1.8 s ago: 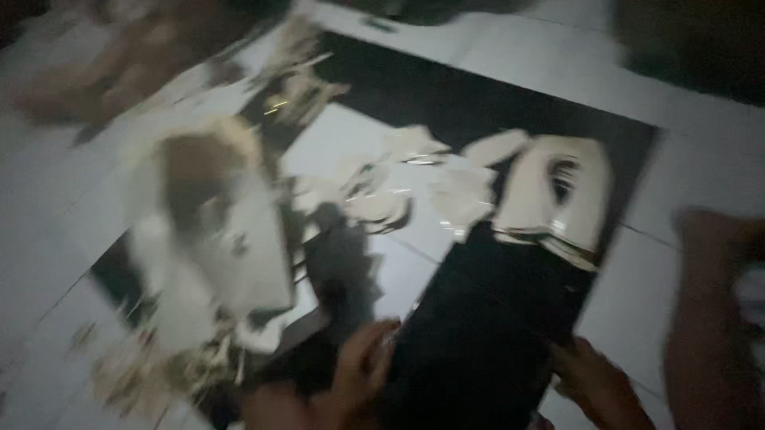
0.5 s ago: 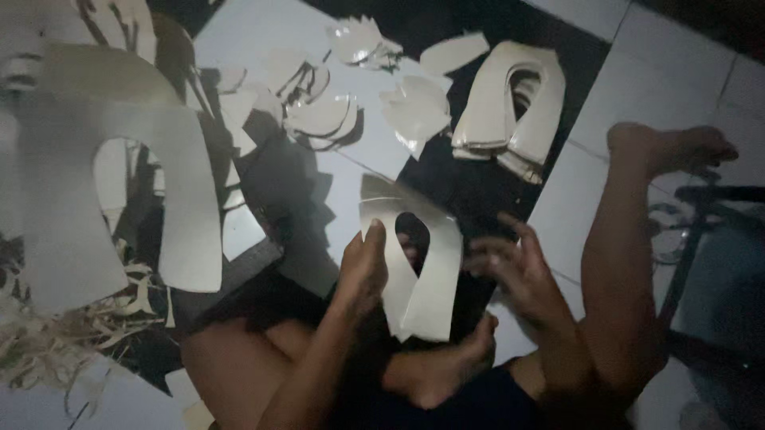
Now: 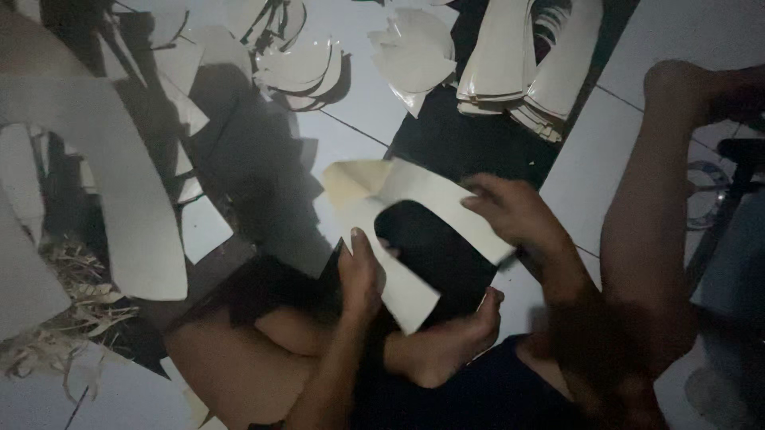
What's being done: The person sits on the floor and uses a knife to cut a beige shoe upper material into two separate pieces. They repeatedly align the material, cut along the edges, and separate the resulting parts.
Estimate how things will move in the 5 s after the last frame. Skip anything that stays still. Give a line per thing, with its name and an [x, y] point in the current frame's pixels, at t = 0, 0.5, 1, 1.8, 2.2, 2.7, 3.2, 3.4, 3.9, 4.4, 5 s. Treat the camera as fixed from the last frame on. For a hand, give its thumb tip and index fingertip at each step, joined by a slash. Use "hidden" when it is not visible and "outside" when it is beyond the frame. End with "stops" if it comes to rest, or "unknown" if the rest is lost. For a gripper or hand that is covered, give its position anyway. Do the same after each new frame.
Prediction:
beige U-shaped shoe upper: [400, 221] [376, 201] [374, 196] [385, 195] [384, 195] [388, 192] stops
dark hammer-like hand tool: hidden [526, 235] [526, 235] [526, 235] [516, 226] [501, 202] [498, 198] [497, 191] [488, 202] [487, 210] [478, 210]
left hand: [356, 225]/[374, 228] [419, 257]/[419, 247] [430, 242]/[435, 223] [438, 228]/[440, 222] [448, 212]/[452, 200] [450, 217]/[455, 205] [445, 216]/[448, 205] [445, 215]/[448, 206] [445, 216]/[451, 206] [441, 217]/[441, 208] [437, 221]/[441, 212]
right hand: [464, 198]/[465, 182] [457, 231]/[456, 218] [455, 229]/[447, 223] [494, 241]/[485, 220] [512, 241]/[518, 228] [486, 213]/[488, 209] [487, 211]/[493, 214] [483, 194]/[481, 185] [469, 208]/[470, 191] [478, 218]/[478, 204] [468, 218]/[467, 206]

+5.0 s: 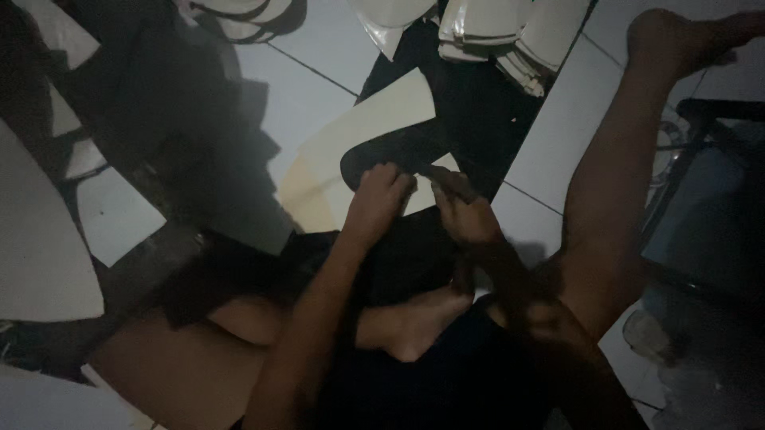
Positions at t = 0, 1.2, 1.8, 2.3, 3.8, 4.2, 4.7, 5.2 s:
beige U-shaped shoe upper: [356, 158] [356, 158] [363, 153] [362, 153] [398, 159] [397, 158] [394, 156] [398, 152]
dark hammer-like hand tool: [455, 186] [437, 203] [437, 202] [426, 206] [461, 194] [454, 200] [447, 206] [444, 204]
left hand: [406, 195]/[410, 185] [404, 198]/[394, 189] [390, 202]/[396, 192] [397, 201]/[389, 190] [417, 208]/[414, 191] [411, 208]/[416, 192] [409, 202]/[401, 187] [401, 204]/[406, 195]
right hand: [440, 193]/[438, 178] [420, 198]/[423, 182] [426, 197]/[418, 177] [418, 203]/[422, 200] [450, 201]/[457, 181] [443, 214]/[450, 194] [435, 211]/[432, 186] [436, 209]/[445, 197]

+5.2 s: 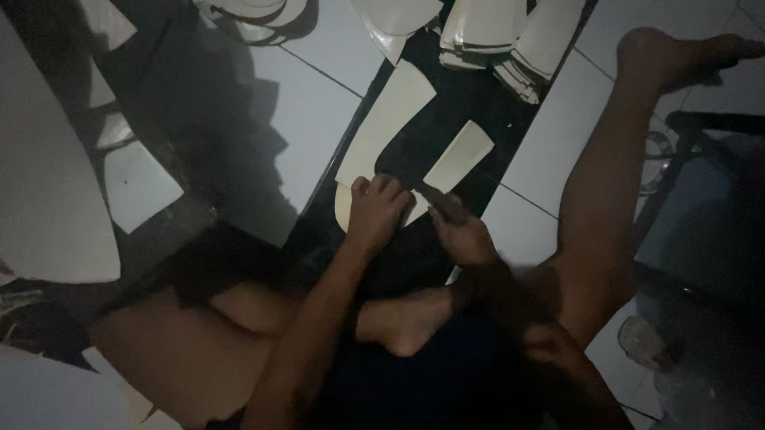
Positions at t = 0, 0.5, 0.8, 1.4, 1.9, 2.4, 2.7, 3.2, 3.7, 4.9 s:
beige U-shaped shoe upper: [399, 158] [397, 159] [398, 156] [401, 163] [402, 161] [412, 171] [415, 173] [413, 170] [414, 168] [412, 178]
dark hammer-like hand tool: [443, 204] [441, 210] [446, 203] [435, 208] [434, 210] [453, 205] [455, 201] [446, 212] [449, 209] [475, 203]
left hand: [401, 207]/[407, 199] [402, 210]/[398, 196] [400, 211]/[402, 202] [395, 210]/[397, 198] [399, 210]/[399, 201] [424, 204]/[417, 193] [413, 209]/[416, 202] [411, 209]/[409, 200] [407, 209]/[410, 205] [418, 201]/[413, 198]
right hand: [435, 210]/[443, 201] [432, 218]/[438, 207] [437, 211]/[447, 206] [426, 217]/[426, 207] [423, 216]/[433, 222] [448, 214]/[455, 213] [445, 213]/[451, 215] [436, 218]/[439, 211] [437, 218]/[437, 202] [460, 205]/[462, 194]

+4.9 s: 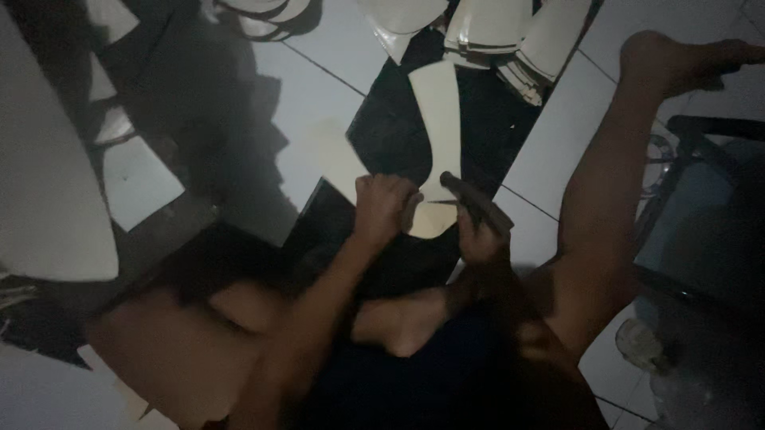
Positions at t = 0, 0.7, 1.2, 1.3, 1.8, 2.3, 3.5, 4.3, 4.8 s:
beige U-shaped shoe upper: [412, 177] [418, 176] [417, 173] [415, 171] [417, 171] [419, 170] [418, 167] [422, 165] [423, 163]
dark hammer-like hand tool: [476, 203] [459, 199] [455, 202] [449, 202] [451, 198] [445, 211] [443, 205] stops
left hand: [417, 199]/[413, 196] [410, 210]/[418, 196] [407, 209]/[413, 197] [412, 207]/[413, 196] [404, 210]/[411, 198] [408, 209]/[405, 196] [393, 212]/[401, 207] [391, 212]/[394, 207] [399, 214]/[403, 203]
right hand: [460, 204]/[463, 193] [448, 207]/[454, 197] [440, 210]/[439, 194] [440, 214]/[450, 221] [439, 210]/[444, 209] [432, 217]/[443, 212] [430, 213]/[434, 198] [426, 214]/[433, 205] [427, 216]/[427, 202]

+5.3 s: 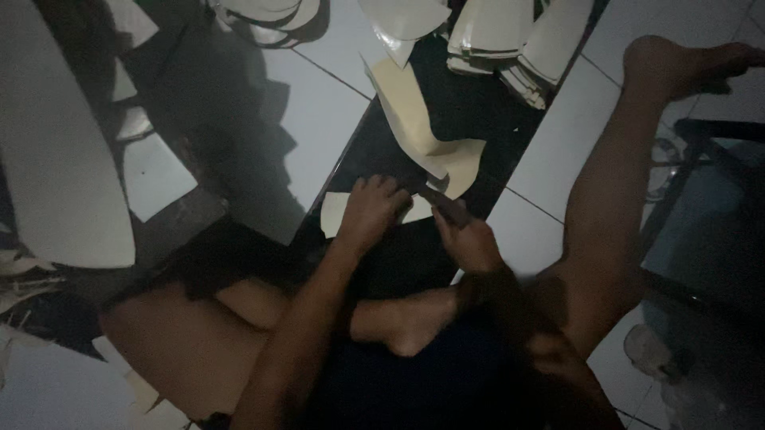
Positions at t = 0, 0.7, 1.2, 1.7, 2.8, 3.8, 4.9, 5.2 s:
beige U-shaped shoe upper: [433, 160] [429, 158] [429, 155] [441, 147] [441, 149] [437, 148] stops
dark hammer-like hand tool: [445, 205] [439, 208] [436, 208] [456, 198] [449, 195] [429, 208] [415, 206] [415, 209]
left hand: [400, 205]/[402, 197] [389, 207]/[392, 200] [388, 203]/[390, 198] [417, 198]/[416, 191] [393, 202]/[395, 195] [370, 206]/[379, 196] [358, 203]/[365, 200] [358, 203]/[363, 199]
right hand: [440, 217]/[449, 217] [429, 216]/[424, 197] [422, 213]/[422, 196] [442, 209]/[439, 191] [437, 210]/[438, 202] [418, 213]/[416, 202] [405, 214]/[413, 206] [401, 219]/[402, 205]

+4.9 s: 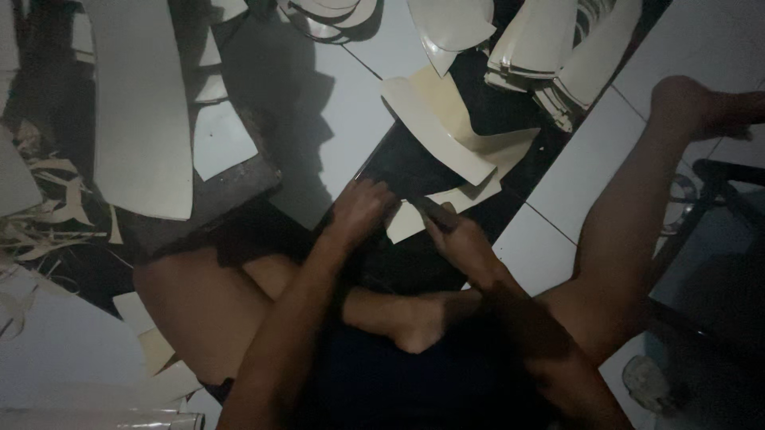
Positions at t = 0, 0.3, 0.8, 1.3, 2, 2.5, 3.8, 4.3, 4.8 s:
beige U-shaped shoe upper: [461, 158] [461, 158] [463, 157] [460, 153] [461, 154] [458, 156] [481, 208] [470, 292] [446, 277]
dark hammer-like hand tool: [438, 214] [438, 216] [433, 216] [420, 218] [412, 218] [449, 216] [513, 247] stops
left hand: [382, 207]/[388, 204] [382, 207]/[386, 203] [382, 207]/[382, 206] [382, 217]/[388, 210] [386, 211]/[372, 208] [385, 213]/[373, 211] [468, 298]/[460, 258] [430, 275]/[414, 231] [453, 332]/[450, 316]
right hand: [428, 220]/[435, 214] [424, 224]/[425, 211] [416, 220]/[414, 205] [412, 225]/[414, 213] [401, 221]/[406, 210] [432, 213]/[425, 191] [505, 226]/[501, 209] [513, 326]/[464, 278] [449, 282]/[449, 253]

